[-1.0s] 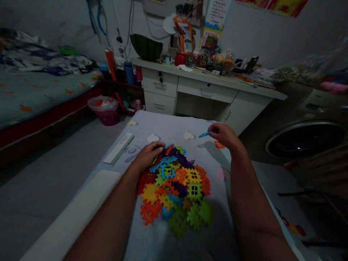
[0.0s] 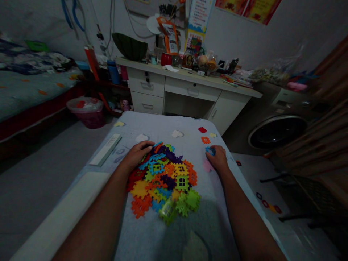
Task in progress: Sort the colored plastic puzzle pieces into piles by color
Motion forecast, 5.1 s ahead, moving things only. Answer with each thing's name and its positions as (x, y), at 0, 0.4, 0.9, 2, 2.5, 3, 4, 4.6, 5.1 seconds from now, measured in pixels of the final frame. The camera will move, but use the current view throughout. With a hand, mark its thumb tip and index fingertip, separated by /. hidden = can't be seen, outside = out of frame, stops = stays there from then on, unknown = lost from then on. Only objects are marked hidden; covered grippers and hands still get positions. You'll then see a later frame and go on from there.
purple square puzzle piece: hidden hidden (169, 153) (174, 131) stops
blue square puzzle piece: hidden hidden hidden (158, 144) (158, 144) (158, 144) (182, 130) (213, 150) (213, 151)
right hand: (207, 153)/(209, 149) (207, 150)/(209, 147) (169, 162)/(168, 152) (178, 137)/(175, 134) (179, 136)/(176, 132) (179, 135)/(176, 131) (184, 133)/(183, 128) (213, 152)/(217, 150) (213, 153)/(216, 151)

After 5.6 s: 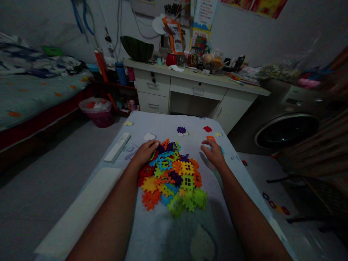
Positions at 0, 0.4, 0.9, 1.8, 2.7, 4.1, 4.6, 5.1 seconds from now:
purple square puzzle piece: (171, 147) (172, 146) (173, 146) (182, 131) stops
orange puzzle piece: (165, 144) (165, 144) (165, 144) (165, 144) (167, 144) hidden (214, 139) (214, 139)
right hand: (202, 146)/(201, 144) (171, 149)/(167, 145) (177, 146)/(174, 145) (188, 134)/(188, 131) (168, 149)/(167, 142) unknown

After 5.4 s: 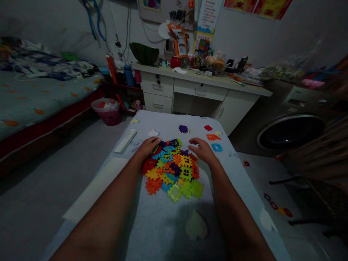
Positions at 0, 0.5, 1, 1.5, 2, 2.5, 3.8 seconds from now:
blue puzzle piece: hidden (168, 148) (201, 136) (220, 146) stops
yellow window puzzle piece: (186, 161) (186, 161) (186, 161) (186, 161) (186, 161) (186, 160) (220, 157)
left hand: (162, 140)/(162, 142) (157, 144)/(154, 138) (158, 154)/(156, 146) (158, 155)/(157, 147) (159, 156)/(159, 148) (159, 156)/(159, 148) (159, 154)/(158, 149)
right hand: (189, 147)/(189, 142) (167, 150)/(171, 146) (202, 140)/(204, 138) (222, 147)/(225, 146) (217, 146)/(218, 144) (185, 168)/(183, 157) (216, 158)/(223, 156)

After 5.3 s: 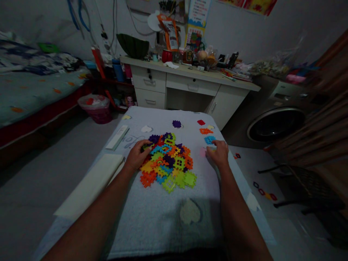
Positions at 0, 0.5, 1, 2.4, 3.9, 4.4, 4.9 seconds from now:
orange square puzzle piece: (186, 152) (187, 151) (189, 150) (202, 130) stops
small purple puzzle piece: hidden hidden hidden hidden (167, 134) (180, 123) (179, 122)
right hand: (207, 148)/(211, 143) (187, 154)/(187, 148) (189, 153)/(189, 149) (204, 130)/(202, 129) (170, 136)/(170, 134) (183, 125)/(184, 124) (185, 124)/(184, 123)

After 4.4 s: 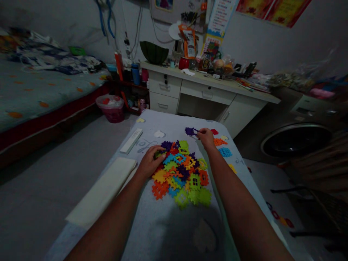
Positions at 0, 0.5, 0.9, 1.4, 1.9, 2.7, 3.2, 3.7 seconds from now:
purple triangular puzzle piece: hidden (177, 144) (177, 144) (177, 144) (183, 140) (195, 132) (196, 134) (197, 135)
right hand: (197, 134)/(198, 133) (198, 132)/(197, 131) (193, 134)/(191, 133) (178, 144)/(177, 142) (185, 137)/(187, 136) (198, 135)/(197, 133) (198, 139)/(196, 138) (192, 155)/(191, 149)

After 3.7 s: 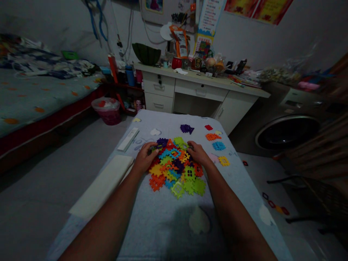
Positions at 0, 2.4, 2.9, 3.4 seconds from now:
left hand: (158, 150)/(158, 145) (151, 156)/(149, 149) (124, 177)/(113, 169) unknown
right hand: (188, 150)/(186, 145) (226, 176)/(232, 174) (227, 177)/(233, 175) (203, 192)/(205, 180)

